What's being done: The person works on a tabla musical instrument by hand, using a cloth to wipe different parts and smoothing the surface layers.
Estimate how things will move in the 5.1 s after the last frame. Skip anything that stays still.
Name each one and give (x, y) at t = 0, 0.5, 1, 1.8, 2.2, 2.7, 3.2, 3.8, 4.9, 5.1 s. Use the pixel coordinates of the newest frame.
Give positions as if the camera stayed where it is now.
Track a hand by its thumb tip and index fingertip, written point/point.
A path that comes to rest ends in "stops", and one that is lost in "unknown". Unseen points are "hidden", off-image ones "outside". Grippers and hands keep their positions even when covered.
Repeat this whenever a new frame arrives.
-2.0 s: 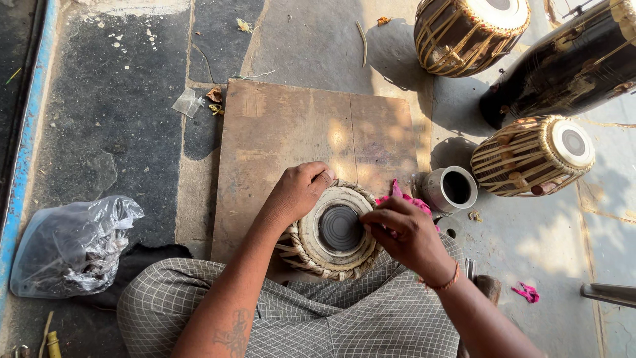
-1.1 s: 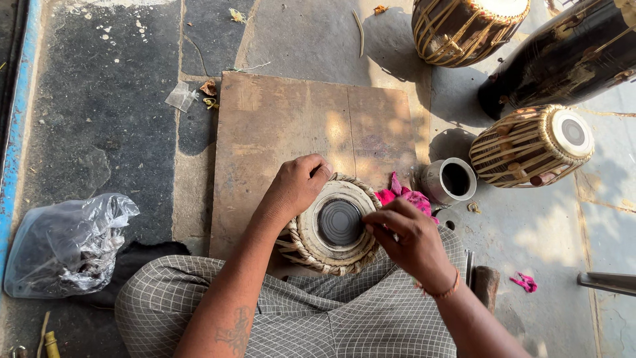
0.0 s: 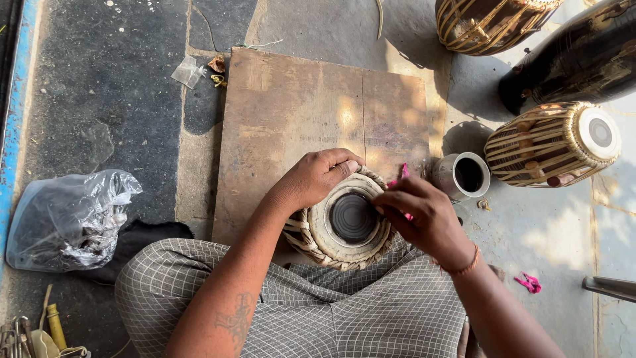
left hand: (357, 164)/(360, 164) (359, 164)/(362, 164) (348, 161)/(342, 164) (356, 162)/(359, 164) (353, 161)/(355, 164) (353, 162)/(352, 159) (354, 159)/(354, 161) (353, 160)/(354, 162) (340, 152)/(331, 152) (354, 160)/(359, 156)
right hand: (379, 214)/(375, 202) (366, 194)/(360, 182) (378, 235)/(376, 224) (360, 193)/(351, 181) (376, 228)/(372, 219) (364, 194)/(361, 186) (362, 193)/(357, 184) (369, 193)/(368, 183) (384, 205)/(383, 198) (378, 195)/(376, 185)

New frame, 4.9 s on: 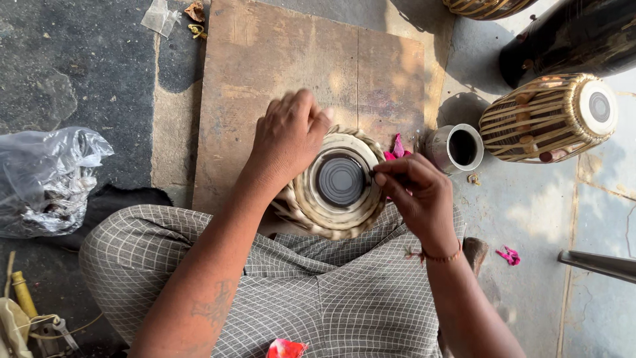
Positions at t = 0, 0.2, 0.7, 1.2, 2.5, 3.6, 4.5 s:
small dark lump: (373, 174) (366, 164) (362, 161) (359, 159) hidden hidden (372, 176)
left hand: (331, 119)/(321, 119) (347, 127)/(352, 124) (340, 129)/(349, 128) (344, 126)/(353, 124) (346, 124)/(351, 126) (343, 125)/(346, 128) (334, 118)/(321, 111)
right hand: (377, 178)/(376, 169) (371, 166)/(370, 156) (358, 169)/(354, 157) (364, 166)/(364, 155) (350, 158)/(346, 146) (347, 161)/(343, 149) (375, 181)/(377, 173)

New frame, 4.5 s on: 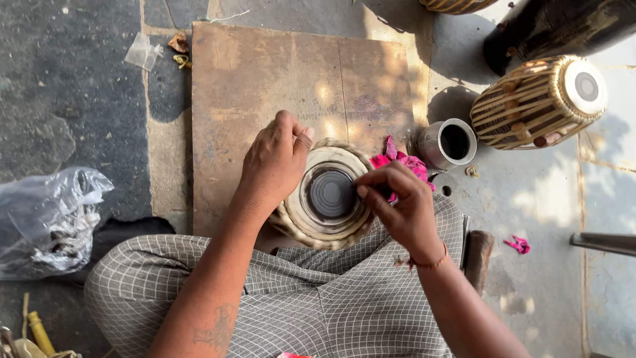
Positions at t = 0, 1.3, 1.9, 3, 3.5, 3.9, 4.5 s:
small tabla with braided rim and black centre: (328, 197) (308, 191) (322, 209) (315, 200) (314, 199) (317, 204) (324, 205)
left hand: (311, 133)/(299, 127) (310, 133)/(303, 125) (328, 148)/(335, 149) (319, 138)/(322, 139) (319, 139)/(318, 135) (326, 145)/(330, 151) (331, 145)/(336, 145)
right hand: (359, 190)/(359, 182) (357, 190)/(358, 182) (354, 177)/(351, 166) (356, 215)/(359, 204) (357, 187)/(359, 180) (358, 180)/(358, 169) (335, 181)/(332, 169)

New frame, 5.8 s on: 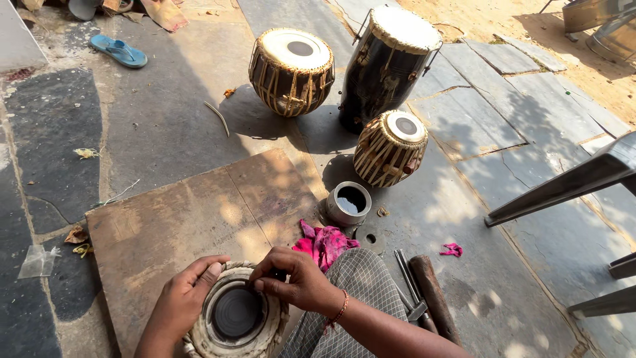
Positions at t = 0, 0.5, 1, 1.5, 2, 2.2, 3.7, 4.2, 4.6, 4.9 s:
large stained pink cloth: (323, 243) (323, 243) (323, 243) (323, 243) (323, 243) (323, 243) (324, 239) (405, 283) outside outside
small dark lump: hidden hidden hidden hidden (272, 219) (285, 234) (288, 243) stops
left hand: (220, 261)/(226, 261) (216, 263)/(225, 260) (215, 261)/(224, 259) (215, 260)/(220, 259) (206, 259)/(209, 261) (206, 259)/(210, 262) (200, 264)/(202, 264) (298, 303)/(286, 271) (329, 355)/(324, 347) outside/(347, 354)
right hand: (258, 287)/(257, 279) (235, 287)/(228, 279) (234, 290)/(224, 283) (241, 288)/(234, 279) (284, 224)/(281, 220) (289, 227)/(286, 221) (309, 240)/(310, 237) (372, 295)/(362, 285) (396, 354)/(382, 345) outside/(360, 344)

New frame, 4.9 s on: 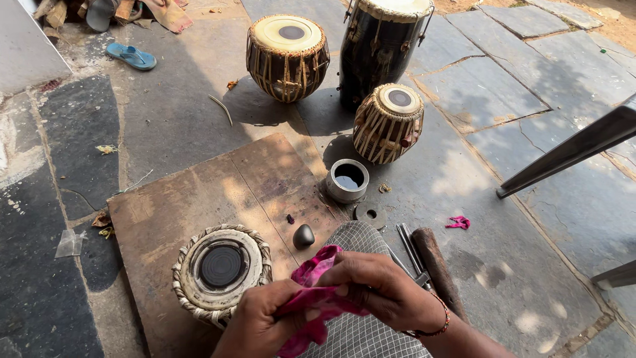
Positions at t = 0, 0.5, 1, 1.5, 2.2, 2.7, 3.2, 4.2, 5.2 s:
large stained pink cloth: (316, 296) (279, 294) (261, 303) (197, 303) (279, 226) (248, 231) (236, 229) (150, 204) (150, 201)
left hand: (319, 315)/(320, 303) (294, 319)/(291, 310) (273, 325)/(271, 319) (247, 278)/(248, 272) (314, 286)/(314, 278) (187, 241)/(183, 231) (195, 248)/(205, 249) (213, 240)/(225, 233) (217, 237)/(228, 232)
right hand: (339, 301)/(323, 289) (329, 308)/(302, 262) (300, 340)/(284, 323) (310, 282)/(293, 295) (332, 238)/(318, 227) (299, 258)/(289, 261) (301, 243)/(289, 241) (259, 239)/(252, 234) (265, 231)/(260, 229)

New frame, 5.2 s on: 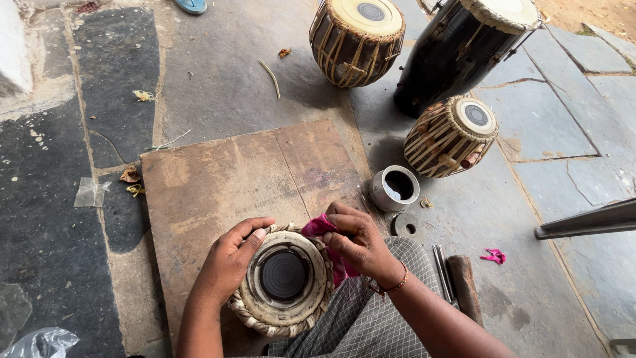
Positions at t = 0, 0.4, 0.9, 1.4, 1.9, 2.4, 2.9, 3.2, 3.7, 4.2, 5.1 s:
small tabla with braided rim and black centre: (282, 279) (278, 278) (276, 278) (273, 278) (286, 265) (287, 269) (287, 269) (287, 269) (287, 269) (287, 269) (277, 265)
large stained pink cloth: (330, 244) (300, 233) (286, 246) (308, 261) (349, 303) (456, 287) (379, 287) (375, 299) (363, 301) (369, 295) (377, 292)
left hand: (263, 229)/(272, 223) (259, 230)/(268, 222) (259, 231)/(267, 223) (253, 230)/(260, 225) (231, 245)/(226, 239) (238, 247)/(227, 238) (374, 330)/(363, 331) (357, 333)/(346, 333) (324, 334)/(310, 328) (300, 321)/(296, 319) (243, 226)/(249, 212)
right hand: (327, 238)/(319, 232) (311, 250)/(296, 235) (305, 254)/(286, 252) (325, 284)/(305, 270) (357, 307)/(338, 311) (546, 288)/(500, 290) outside/(393, 352) (387, 334)/(376, 318) (389, 345)/(381, 335) outside/(410, 357) (397, 284)/(378, 278)

